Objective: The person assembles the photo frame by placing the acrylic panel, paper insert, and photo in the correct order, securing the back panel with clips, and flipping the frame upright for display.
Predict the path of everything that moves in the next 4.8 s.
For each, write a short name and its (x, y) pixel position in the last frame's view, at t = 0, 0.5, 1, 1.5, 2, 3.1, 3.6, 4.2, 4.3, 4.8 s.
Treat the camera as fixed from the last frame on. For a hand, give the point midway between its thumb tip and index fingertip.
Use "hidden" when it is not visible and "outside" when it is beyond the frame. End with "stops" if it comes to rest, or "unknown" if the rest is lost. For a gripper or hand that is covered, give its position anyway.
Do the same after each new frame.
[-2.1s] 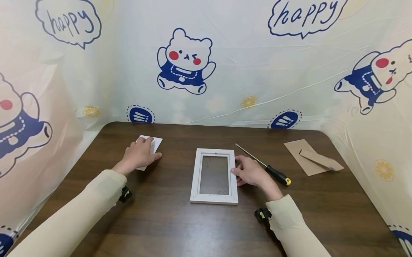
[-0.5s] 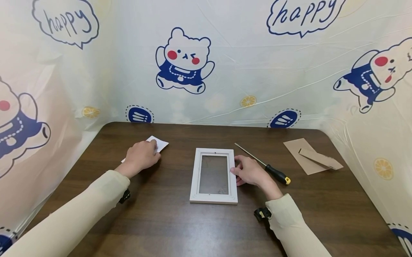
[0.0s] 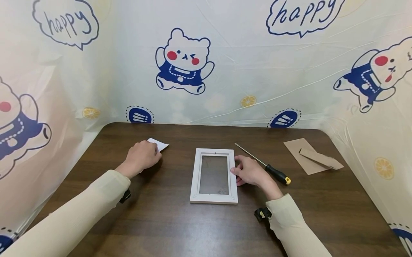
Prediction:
white paper sheet: (149, 151) (155, 145) (154, 143) (152, 149) (162, 149) (183, 156) (190, 161) (202, 164) (204, 165) (210, 169)
left hand: (149, 155) (146, 150) (145, 146) (147, 136) (152, 137) (168, 147) (175, 151) (187, 156) (189, 157) (195, 161)

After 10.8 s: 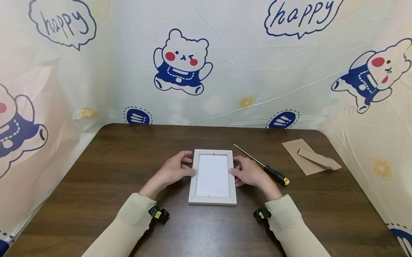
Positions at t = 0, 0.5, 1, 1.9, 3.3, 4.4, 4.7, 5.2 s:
right hand: (225, 166) (225, 166) (224, 166) (240, 154) (281, 144) (301, 147) (304, 150) (303, 152)

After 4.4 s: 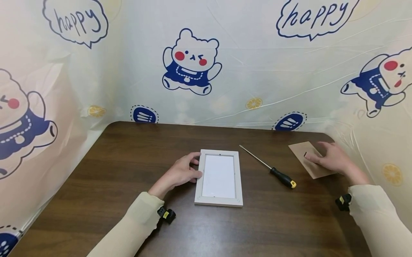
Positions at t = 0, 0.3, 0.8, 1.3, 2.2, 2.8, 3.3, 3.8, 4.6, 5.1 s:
brown back panel with stand: (313, 159) (312, 159) (313, 159) (313, 159) (312, 159) (309, 160) (308, 160) (308, 160) (308, 157) (305, 150)
right hand: (308, 149) (311, 152) (310, 155) (311, 157) (312, 157) (312, 161) (312, 160) (313, 159) (317, 154) (312, 146)

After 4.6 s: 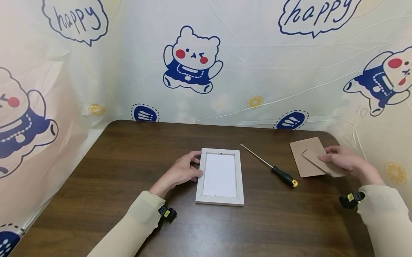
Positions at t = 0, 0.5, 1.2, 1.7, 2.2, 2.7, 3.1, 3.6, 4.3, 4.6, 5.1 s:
brown back panel with stand: (310, 156) (307, 149) (283, 147) (268, 149) (254, 153) (244, 156) (238, 158) (233, 160) (225, 164) (223, 166) (221, 169)
right hand: (319, 153) (314, 145) (288, 143) (271, 146) (257, 150) (249, 153) (243, 155) (238, 157) (229, 161) (227, 162) (226, 165)

